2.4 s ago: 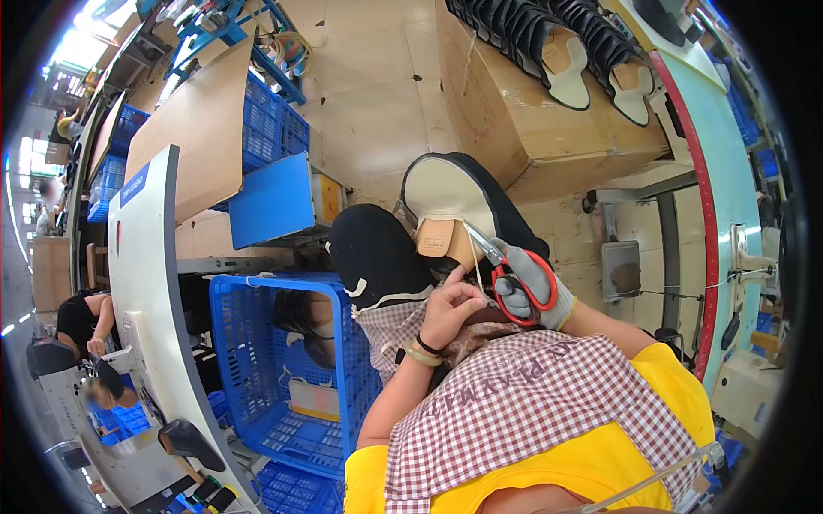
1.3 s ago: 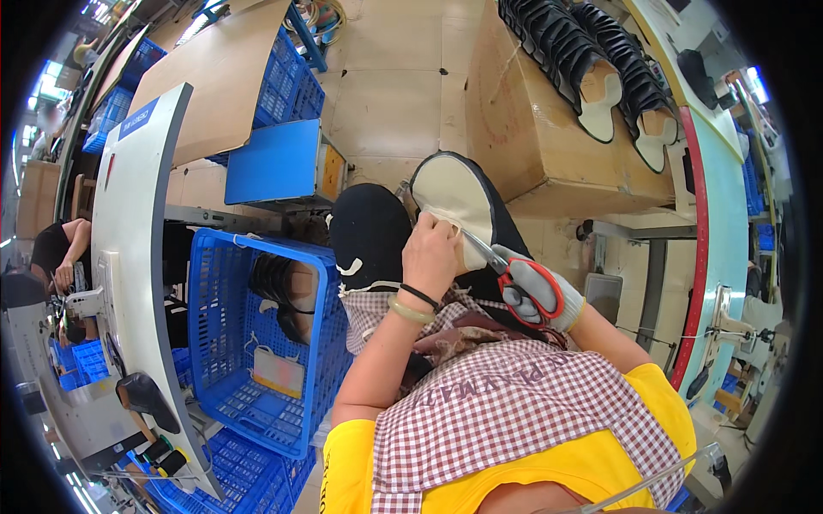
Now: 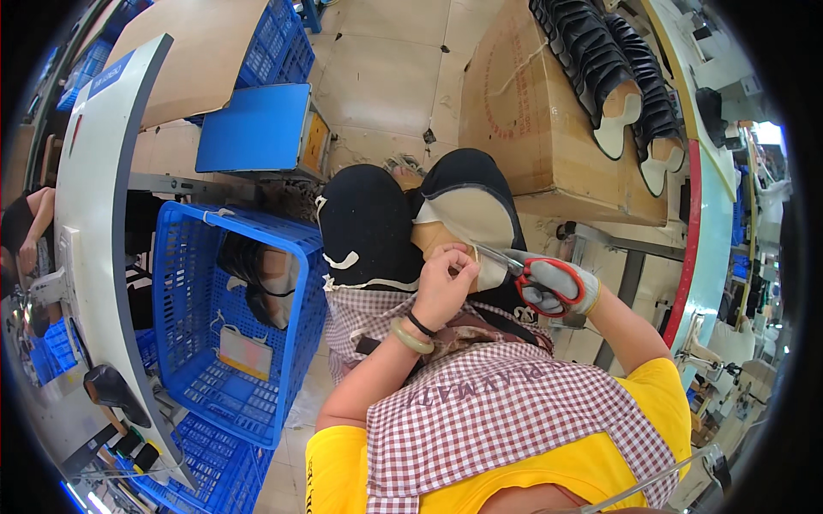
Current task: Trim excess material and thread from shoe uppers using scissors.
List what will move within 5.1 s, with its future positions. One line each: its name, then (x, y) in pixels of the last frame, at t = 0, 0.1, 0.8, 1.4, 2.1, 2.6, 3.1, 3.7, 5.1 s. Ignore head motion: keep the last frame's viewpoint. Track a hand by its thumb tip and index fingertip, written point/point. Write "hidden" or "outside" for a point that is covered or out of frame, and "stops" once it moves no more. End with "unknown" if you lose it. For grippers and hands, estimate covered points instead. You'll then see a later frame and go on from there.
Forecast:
red-handled scissors: (521, 270) (519, 268) (499, 255) (504, 273) (500, 266) (491, 256) (506, 257) (501, 232) (481, 236)
black shoe upper with cream and tan lining: (460, 234) (461, 233) (461, 232) (479, 228) (472, 225) (471, 219) (477, 234) (474, 231) (446, 198)
left hand: (475, 270)/(470, 271) (478, 272)/(473, 273) (487, 305)/(485, 304) (471, 235)/(465, 214) (465, 224)/(463, 224) (462, 223)/(459, 223) (460, 240)/(459, 243) (464, 252)/(462, 252) (392, 212)/(391, 217)
right hand: (533, 265)/(510, 256) (530, 267)/(509, 257) (496, 260)/(489, 256) (518, 281)/(493, 273) (516, 266)/(500, 280) (497, 260)/(488, 267) (513, 258)/(503, 268) (505, 234)/(502, 246) (503, 239)/(476, 244)

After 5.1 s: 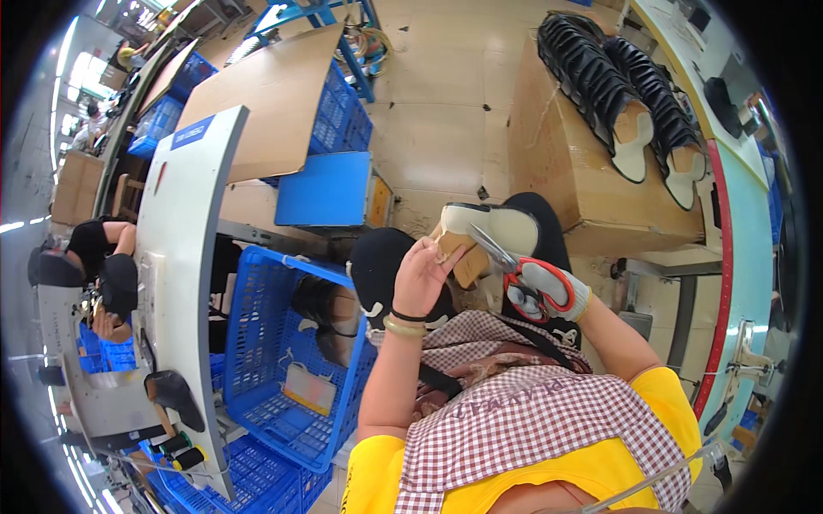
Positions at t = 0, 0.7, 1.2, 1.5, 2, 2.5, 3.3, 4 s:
red-handled scissors: (511, 266) (489, 278) (509, 293) (543, 279) (556, 276) (569, 270) (622, 211) (690, 184)
black shoe upper with cream and tan lining: (478, 236) (472, 229) (489, 244) (514, 264) (511, 257) (543, 283) (563, 214) (657, 144)
left hand: (436, 250)/(435, 254) (443, 274)/(445, 278) (489, 318)/(490, 320) (452, 326)/(459, 324) (505, 287)/(503, 264) (527, 312)/(545, 319) (530, 228)/(549, 226) (441, 252)/(443, 250)
right hand: (527, 266)/(509, 275) (510, 275)/(484, 289) (527, 296)/(506, 305) (561, 274)/(540, 291) (561, 291)/(551, 294) (542, 251)/(523, 219) (595, 213)/(617, 178) (683, 175)/(695, 175)

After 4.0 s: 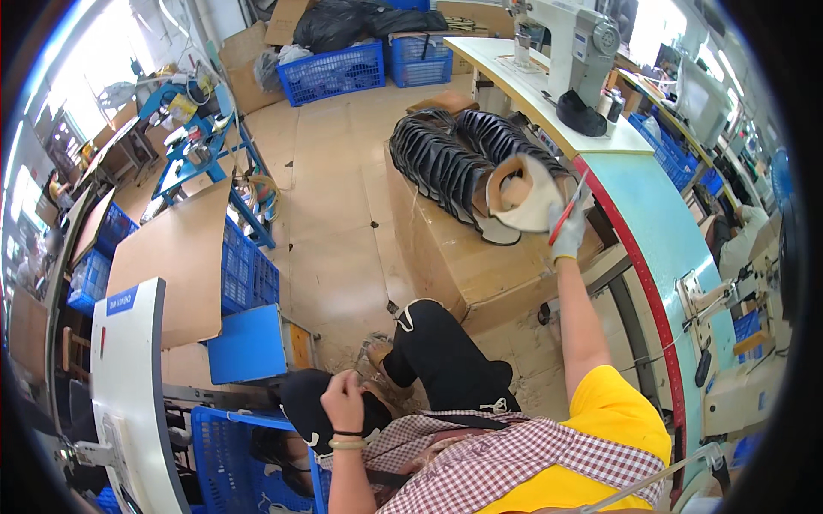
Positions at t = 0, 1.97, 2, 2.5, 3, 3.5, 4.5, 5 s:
red-handled scissors: (567, 211) (558, 237) (565, 235) (514, 213) (496, 187) (513, 192) (423, 276) (451, 256)
black shoe upper with cream and tan lining: (523, 194) (550, 260) (556, 258) (537, 244) (510, 204) (502, 210) stops
black shoe upper with cream and tan lining: hidden (211, 456) (215, 447) (258, 432) (271, 411) (315, 376) (416, 348) (388, 343)
left hand: (354, 377)/(355, 375) (232, 485)/(227, 480) (228, 477)/(223, 471) (246, 463)/(244, 461) (254, 440)/(251, 438) (270, 397)/(261, 388) (367, 367)/(359, 365) (411, 385)/(409, 386)
right hand: (557, 207)/(570, 198) (550, 238)/(558, 233) (555, 235)/(562, 231) (510, 213)/(529, 204) (490, 193)/(504, 171) (500, 196)/(508, 182) (418, 284)/(425, 271) (434, 262)/(438, 254)

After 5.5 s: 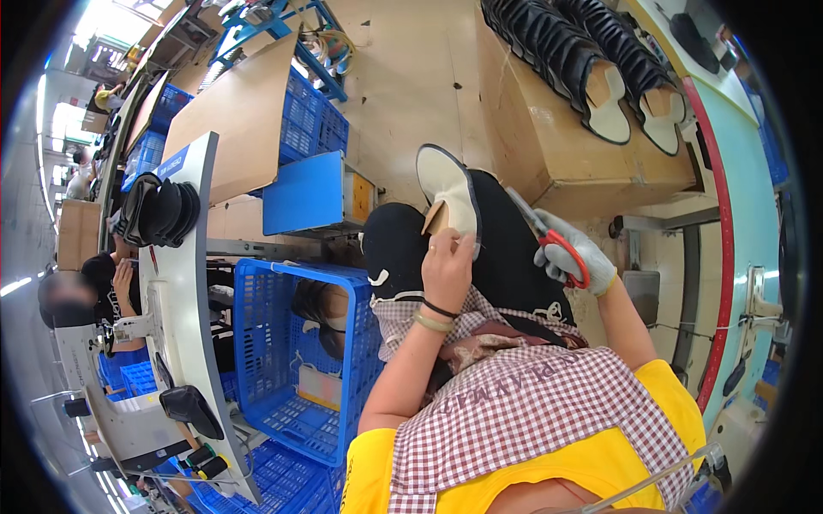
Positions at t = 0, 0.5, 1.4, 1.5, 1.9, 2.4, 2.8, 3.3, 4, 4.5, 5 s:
red-handled scissors: (545, 235) (514, 279) (498, 275) (501, 278) (506, 280) (509, 273) (516, 282) (509, 285) (519, 277) (524, 270) (516, 264)
black shoe upper with cream and tan lining: (449, 203) (452, 206) (457, 202) (458, 204) (465, 210) (472, 216) (476, 230) (466, 236) (471, 236) (476, 243) (474, 242)
left hand: (470, 252)/(468, 243) (457, 264)/(454, 260) (455, 255)/(458, 253) (463, 258)/(466, 258) (486, 274)/(488, 275) (494, 299)/(492, 301) (490, 327)/(487, 325) (464, 313)/(465, 307) (475, 263)/(471, 265) (486, 267)/(481, 267) (495, 276)/(490, 276)
right hand: (549, 250)/(545, 216) (524, 281)/(499, 272) (514, 271)/(486, 270) (518, 273)/(490, 271) (521, 276)/(496, 271) (521, 265)/(504, 259) (528, 276)/(510, 271) (521, 288)/(504, 279) (531, 272)/(511, 276) (536, 258)/(521, 281) (522, 263)/(526, 280)

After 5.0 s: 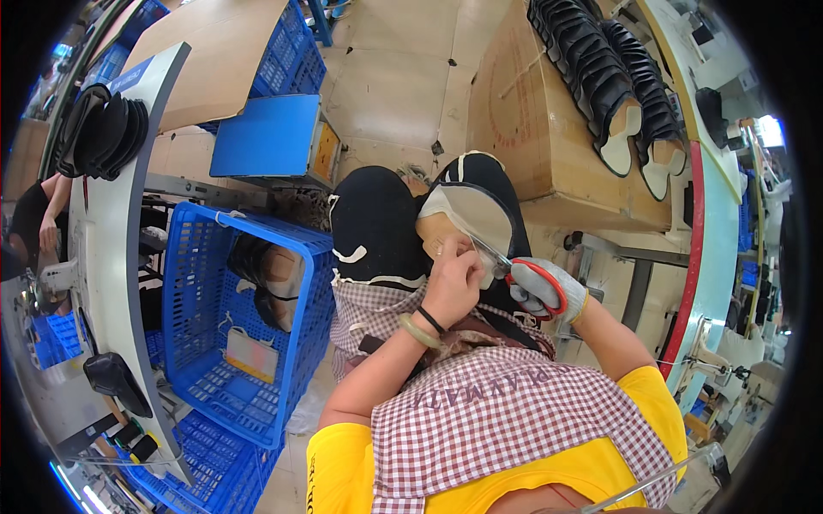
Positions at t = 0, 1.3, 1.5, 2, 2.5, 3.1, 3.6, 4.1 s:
red-handled scissors: (508, 266) (493, 259) (509, 277) (535, 228) (503, 265) (505, 268) (509, 264) (507, 248)
black shoe upper with cream and tan lining: (463, 231) (468, 230) (471, 232) (478, 221) stops
left hand: (478, 272)/(474, 271) (452, 227)/(440, 221) (455, 231)/(441, 217) (463, 216)/(463, 212) (470, 212)/(469, 217) (471, 235)/(466, 235) (467, 253)/(462, 253) (469, 266)/(465, 265)
right hand: (517, 268)/(513, 284) (498, 262)/(485, 269) (525, 275)/(502, 285) (527, 242)/(524, 202) (514, 262)/(496, 263) (516, 272)/(500, 254) (518, 266)/(501, 262) (518, 251)/(496, 240)

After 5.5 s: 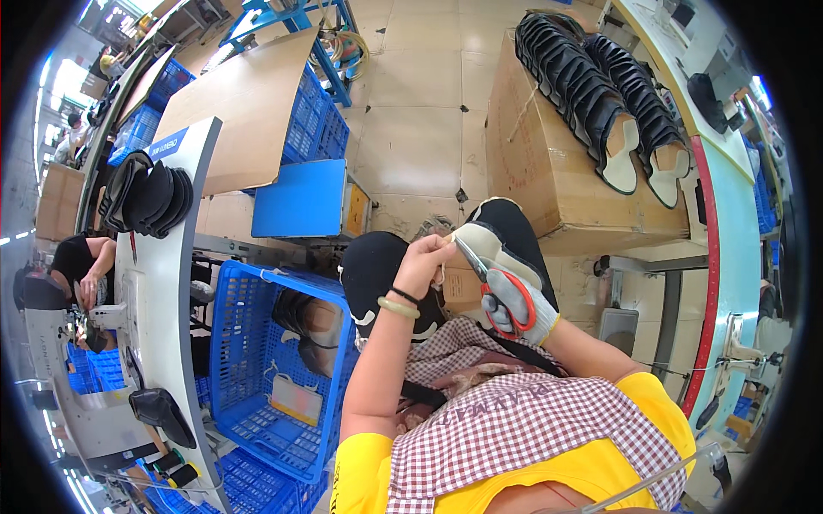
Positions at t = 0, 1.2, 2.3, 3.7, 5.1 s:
red-handled scissors: (486, 274) (512, 308) (583, 250) (653, 200) (590, 134)
black shoe upper with cream and tan lining: (473, 261) (495, 270) (524, 281) (644, 175) hidden
left hand: (455, 250)/(449, 260) (497, 329)/(490, 332) (516, 318)/(528, 312) (562, 201)/(565, 160) (289, 339)/(280, 330)
right hand: (495, 275)/(481, 274) (532, 303)/(510, 319) (564, 265)/(560, 235) (643, 190)/(652, 190) (567, 133)/(565, 107)

